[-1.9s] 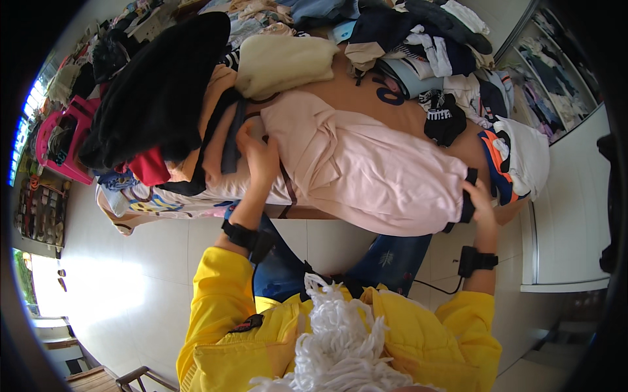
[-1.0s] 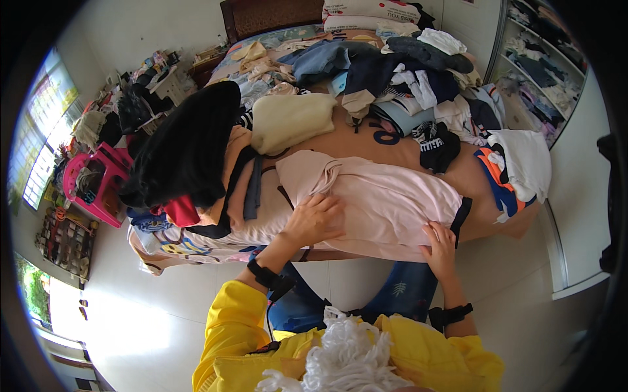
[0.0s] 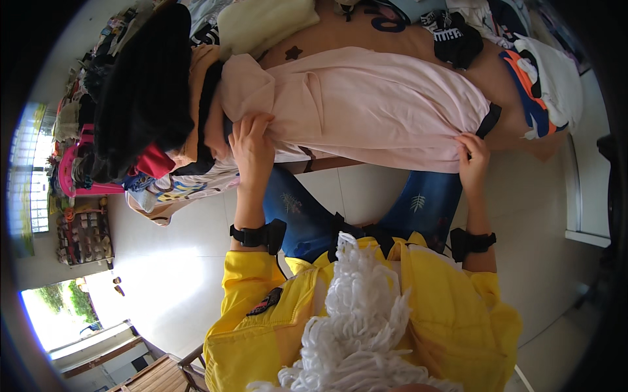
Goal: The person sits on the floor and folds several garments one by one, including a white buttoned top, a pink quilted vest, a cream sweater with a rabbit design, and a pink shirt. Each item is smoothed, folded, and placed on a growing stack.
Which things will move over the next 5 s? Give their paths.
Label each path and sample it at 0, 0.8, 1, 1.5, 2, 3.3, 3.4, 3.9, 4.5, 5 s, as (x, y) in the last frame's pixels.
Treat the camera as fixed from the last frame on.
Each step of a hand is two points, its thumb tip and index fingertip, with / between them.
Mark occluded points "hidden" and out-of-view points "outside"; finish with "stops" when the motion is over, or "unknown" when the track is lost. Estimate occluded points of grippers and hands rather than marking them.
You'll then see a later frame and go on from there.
pale pink pants with black waistband: (358, 106) (355, 108) (358, 107) (354, 111) (355, 110) (355, 107) (356, 109) (364, 110) (377, 122) (390, 190)
left hand: (264, 132)/(269, 120) (326, 150)/(335, 139) (340, 145)/(346, 132) (342, 165)/(343, 148) (261, 108)/(248, 104) (237, 104)/(237, 103) (276, 107)/(280, 96) (317, 109)/(304, 104) (167, 158)/(158, 141) (226, 164)/(226, 148)
right hand: (460, 147)/(458, 138) (467, 136)/(479, 132) (470, 137)/(481, 133) (471, 135)/(485, 133) (467, 127)/(468, 121) (466, 129)/(466, 132) (468, 129)/(466, 133) (473, 135)/(472, 130) (586, 147)/(584, 138) unknown

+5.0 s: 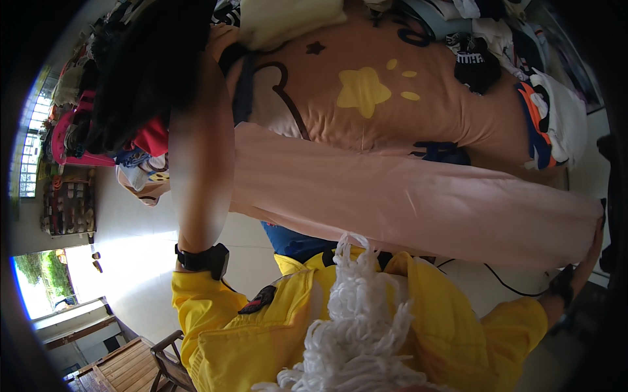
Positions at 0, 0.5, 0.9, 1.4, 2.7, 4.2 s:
pale pink pants with black waistband: (397, 201) (424, 124) (480, 148) (488, 149) (452, 139) (426, 156)
left hand: (228, 151)/(231, 134) (247, 81)/(253, 56) (432, 141)/(455, 108) (459, 168)/(467, 154) (392, 112)/(367, 89) (449, 254)/(466, 239)
right hand: (603, 220)/(600, 210) (590, 187)/(580, 180) (578, 186)/(573, 182) (567, 194)/(565, 186) (508, 136)/(505, 133) (485, 177)/(470, 156)

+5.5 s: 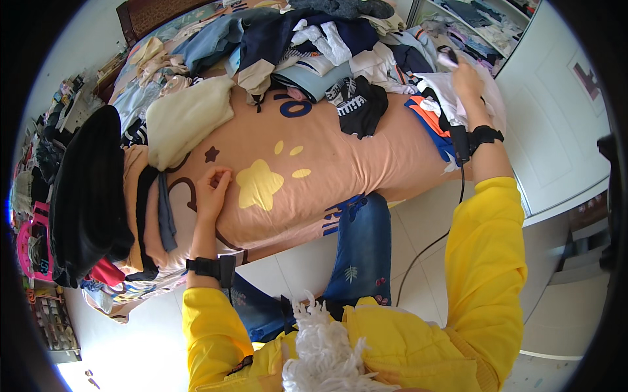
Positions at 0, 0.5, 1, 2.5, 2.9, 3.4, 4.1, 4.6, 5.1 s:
navy jacket with beige trim: (275, 39) (275, 39) (275, 39) (275, 38) (284, 55) (281, 56) (285, 56) (275, 55) (244, 86)
left hand: (228, 174)/(229, 171) (226, 175)/(227, 171) (226, 171)/(228, 170) (237, 165)/(233, 158) (239, 169)/(238, 167) (238, 169)/(237, 168) (238, 169)/(237, 167) (242, 166)/(229, 150) (228, 163)/(210, 137)
right hand: (453, 69)/(454, 61) (496, 111)/(513, 123) (473, 102)/(489, 99) (261, 77)/(273, 79) (277, 125)/(284, 118) (275, 135)/(280, 111) (271, 123)/(286, 110) (265, 130)/(273, 127) (219, 201)/(227, 196)

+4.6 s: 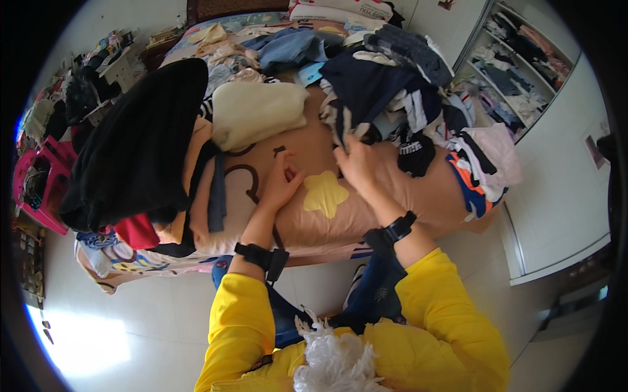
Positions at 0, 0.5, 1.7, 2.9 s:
navy jacket with beige trim: (365, 86) (340, 103) (329, 157) (325, 202)
small cream garment: (373, 57) (373, 57) (373, 57) (335, 175)
left hand: (303, 173)/(295, 154) (292, 166)/(284, 137) (250, 157)/(279, 152) (288, 212)/(269, 190)
right hand: (337, 147)/(343, 147) (281, 198)/(291, 195) (302, 257)/(315, 258) (354, 166)/(364, 155)

